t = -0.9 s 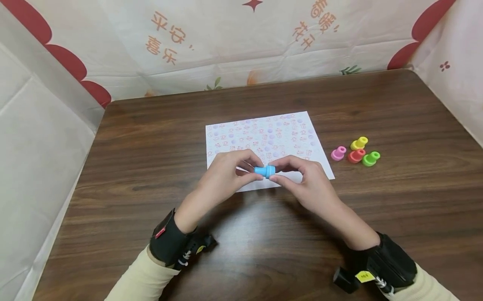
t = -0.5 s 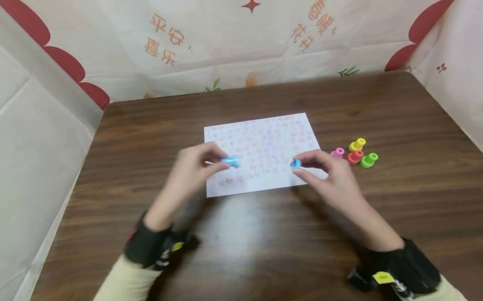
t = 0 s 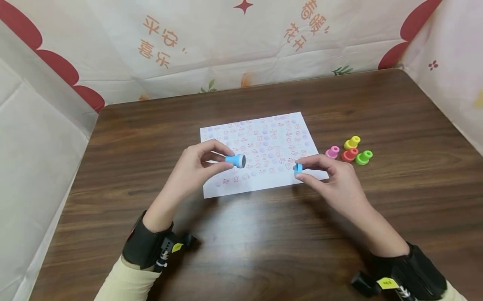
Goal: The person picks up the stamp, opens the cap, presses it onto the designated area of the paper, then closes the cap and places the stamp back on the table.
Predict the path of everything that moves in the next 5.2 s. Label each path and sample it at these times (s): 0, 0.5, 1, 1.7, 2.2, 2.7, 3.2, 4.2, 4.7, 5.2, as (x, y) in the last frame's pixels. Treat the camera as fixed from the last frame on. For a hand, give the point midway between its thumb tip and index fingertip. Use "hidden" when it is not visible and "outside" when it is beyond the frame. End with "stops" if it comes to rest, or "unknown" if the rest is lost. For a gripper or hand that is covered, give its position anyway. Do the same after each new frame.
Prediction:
blue stamp: (236, 161) (269, 153) (300, 147) (312, 154) (316, 157) hidden hidden hidden hidden (290, 134)
blue stamp cap: (298, 169) (324, 163) (332, 162) (340, 162) (342, 163) (343, 163) (342, 164) (338, 166) (338, 167) (328, 154)
left hand: (240, 160) (276, 152) (309, 147) (325, 153) (326, 152) (327, 153) (326, 154) (327, 152) (325, 151) (300, 134)
right hand: (305, 170) (332, 165) (339, 164) (348, 163) (350, 164) (351, 164) (350, 165) (346, 167) (346, 167) (335, 156)

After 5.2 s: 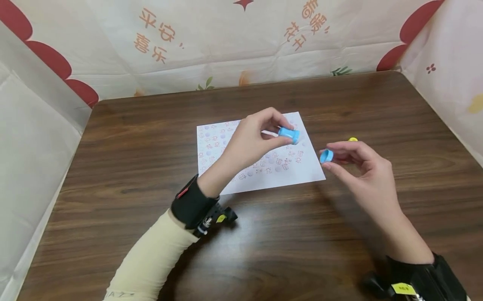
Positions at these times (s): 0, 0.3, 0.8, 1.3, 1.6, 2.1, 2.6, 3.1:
blue stamp: (289, 135) (276, 150) (273, 164) (272, 169) (282, 168) (368, 136) (394, 143) hidden
blue stamp cap: (326, 156) (300, 158) (285, 165) (281, 171) (291, 169) (368, 143) (383, 146) hidden
left hand: (299, 136) (284, 151) (281, 165) (280, 171) (265, 171) (214, 160) (203, 165) unknown
right hand: (334, 158) (308, 161) (293, 167) (288, 174) (295, 169) (374, 141) (397, 145) unknown

